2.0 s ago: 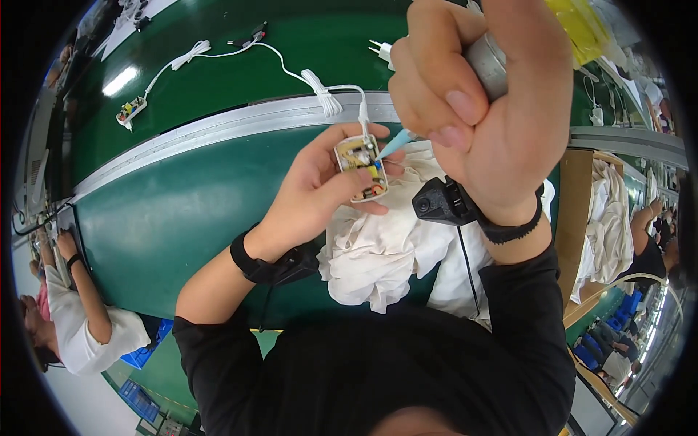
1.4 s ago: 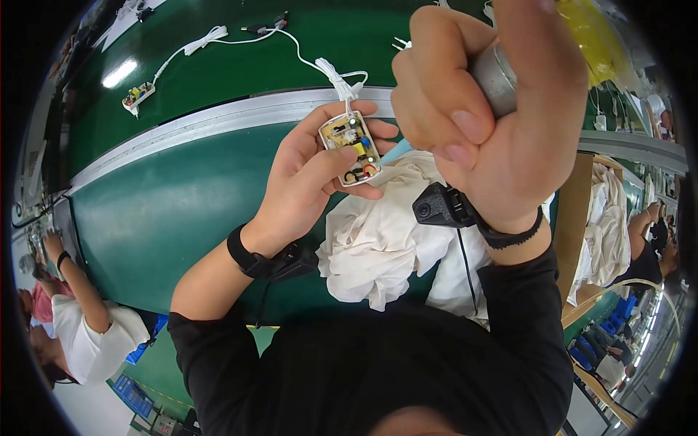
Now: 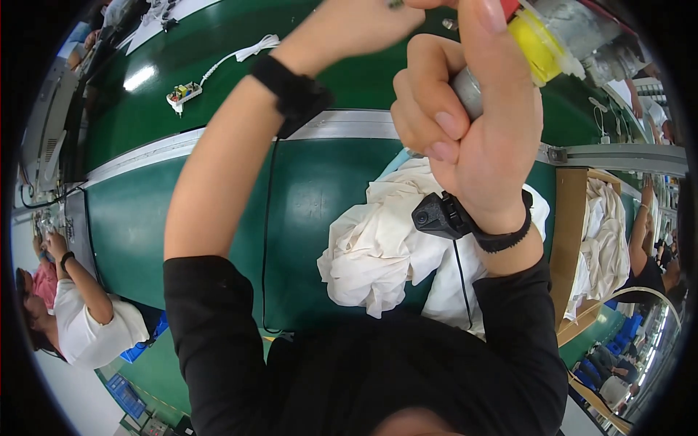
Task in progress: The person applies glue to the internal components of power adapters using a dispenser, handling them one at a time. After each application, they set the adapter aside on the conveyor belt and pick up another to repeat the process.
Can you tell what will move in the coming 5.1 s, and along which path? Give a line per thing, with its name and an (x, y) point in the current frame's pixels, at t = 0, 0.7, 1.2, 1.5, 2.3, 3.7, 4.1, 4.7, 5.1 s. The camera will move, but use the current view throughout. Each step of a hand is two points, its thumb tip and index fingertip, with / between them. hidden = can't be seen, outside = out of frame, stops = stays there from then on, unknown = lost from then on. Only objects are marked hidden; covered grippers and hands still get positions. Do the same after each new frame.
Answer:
glue dispenser with blue nozzle: (480, 85) (479, 74) (479, 68) (469, 65) hidden hidden hidden (464, 102) (452, 155)
white power adapter with cable: (395, 3) (536, 101) stops
white power adapter with cable: (184, 95) (206, 94) (378, 167) (380, 170) (367, 152) (380, 148) (342, 56) (373, 64) (373, 64)
crumpled white cloth: (378, 245) (378, 245) (378, 245) (378, 245) (378, 245) (378, 245) (378, 245) (389, 247) (360, 234)
left hand: (441, 25)/outside (211, 88)/(210, 87) (378, 161)/(393, 145) (387, 179)/(397, 143) (371, 162)/(385, 129) (359, 137)/(390, 125) (345, 53)/(354, 35) (353, 249)/(346, 235) (332, 210)/(333, 208)

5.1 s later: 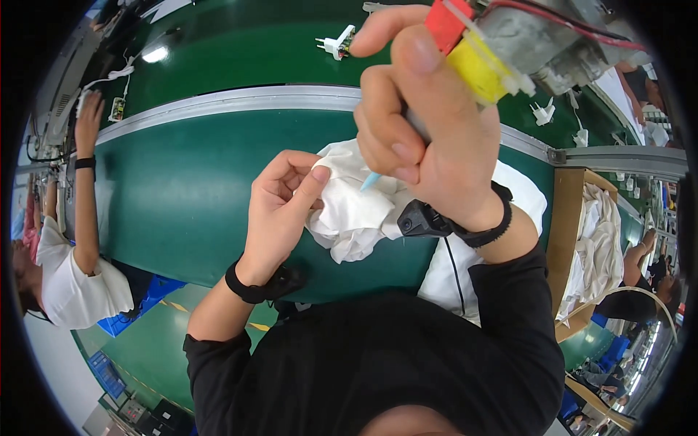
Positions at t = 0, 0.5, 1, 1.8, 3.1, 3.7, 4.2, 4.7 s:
glue dispenser with blue nozzle: (453, 93) (475, 102) (479, 70) (480, 32) (443, 13) (414, 15) (397, 11) (400, 9)
crumpled white cloth: (354, 204) (362, 206) (375, 198) (333, 210) stops
left hand: (328, 172)/(330, 172) (366, 196)/(366, 189) (352, 198)/(335, 182) (276, 124)/(291, 114) (273, 91)/(294, 86) (279, 72)/(300, 67) (291, 75)/(313, 75) (260, 68)/(275, 64)
right hand: (405, 19)/(370, 45) (426, 37)/(371, 45) unknown

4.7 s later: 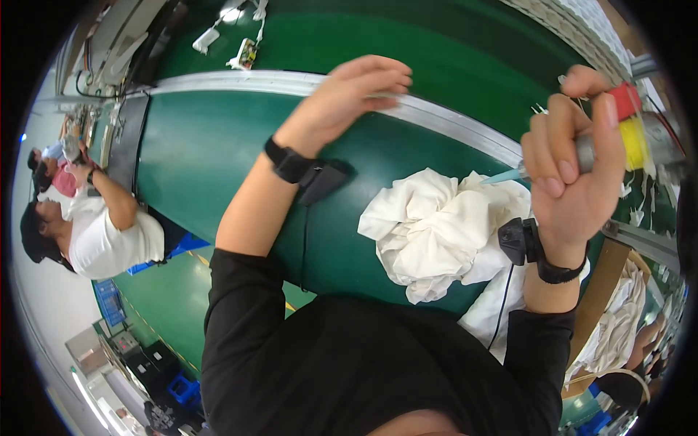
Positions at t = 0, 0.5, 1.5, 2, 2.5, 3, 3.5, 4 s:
glue dispenser with blue nozzle: (591, 150) (606, 156) (598, 157) (594, 158) (586, 178) (589, 181) (574, 179) hidden
white power adapter with cable: (244, 53) (262, 46) (472, 196) (466, 198) (460, 173) (458, 171) (454, 175) (547, 41)
left hand: (392, 73)/(404, 71) (266, 48)/(250, 47) (470, 207)/(485, 176) (464, 209)/(483, 177) (455, 170)/(472, 146) (454, 164)/(475, 145) (442, 146)/(476, 146) (511, 18)/(524, 15)

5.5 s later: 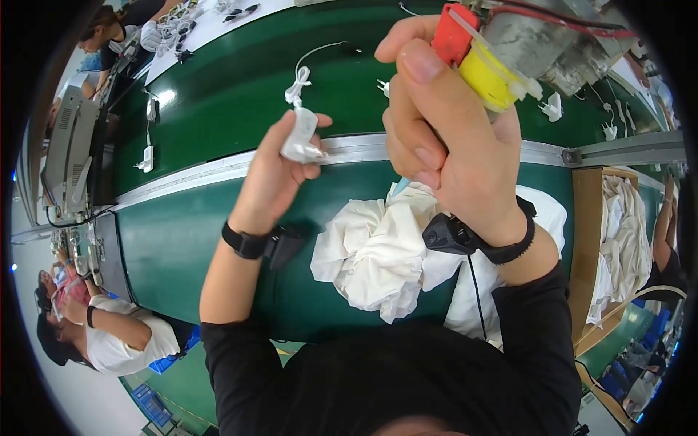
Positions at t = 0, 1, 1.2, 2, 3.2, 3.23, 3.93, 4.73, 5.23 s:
glue dispenser with blue nozzle: (464, 100) (447, 115) (452, 111) (443, 129) (455, 125) (457, 123) (468, 109) (459, 102) (453, 105)
white power adapter with cable: (302, 137) (372, 211) (376, 210) (349, 189) (362, 186) (362, 178) (324, 89) stops
white power adapter with cable: (146, 159) (146, 159) (146, 159) (146, 159) (146, 159) (146, 159) (211, 160) (326, 172) (376, 216)
left hand: (296, 116)/(322, 124) (389, 221)/(402, 181) (388, 222)/(402, 181) (363, 194)/(379, 159) (365, 167)/(388, 149) (366, 163)/(384, 143) (215, 107)/(192, 98) (328, 156)/(346, 143) (391, 225)/(396, 189)
right hand: (407, 34)/(377, 51) (402, 39)/(407, 62) (424, 33)/(418, 55) (414, 50)/(398, 67) (429, 49)/(390, 63) (430, 46)/(390, 61) (427, 44)/(377, 57) (420, 36)/(379, 51) (415, 37)/(417, 66)

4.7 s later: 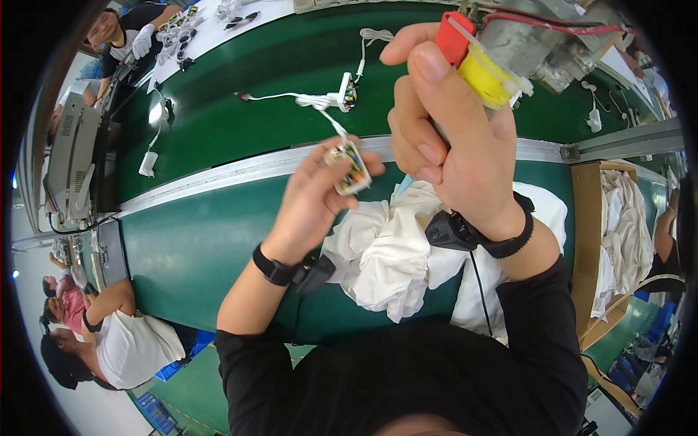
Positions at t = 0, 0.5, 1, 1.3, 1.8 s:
glue dispenser with blue nozzle: (464, 104) (457, 105) (458, 107) (462, 111) (451, 122)
white power adapter with cable: (348, 168) (388, 211) (389, 211) (381, 197) (367, 187)
left hand: (336, 154)/(353, 141) (399, 220)/(403, 186) (397, 221)/(405, 189) (386, 203)/(394, 175) (372, 189)/(382, 163)
right hand: (428, 43)/(388, 56) (423, 42)/(423, 69) (422, 43)/(423, 71) (431, 46)/(423, 66) (418, 69)/(405, 79)

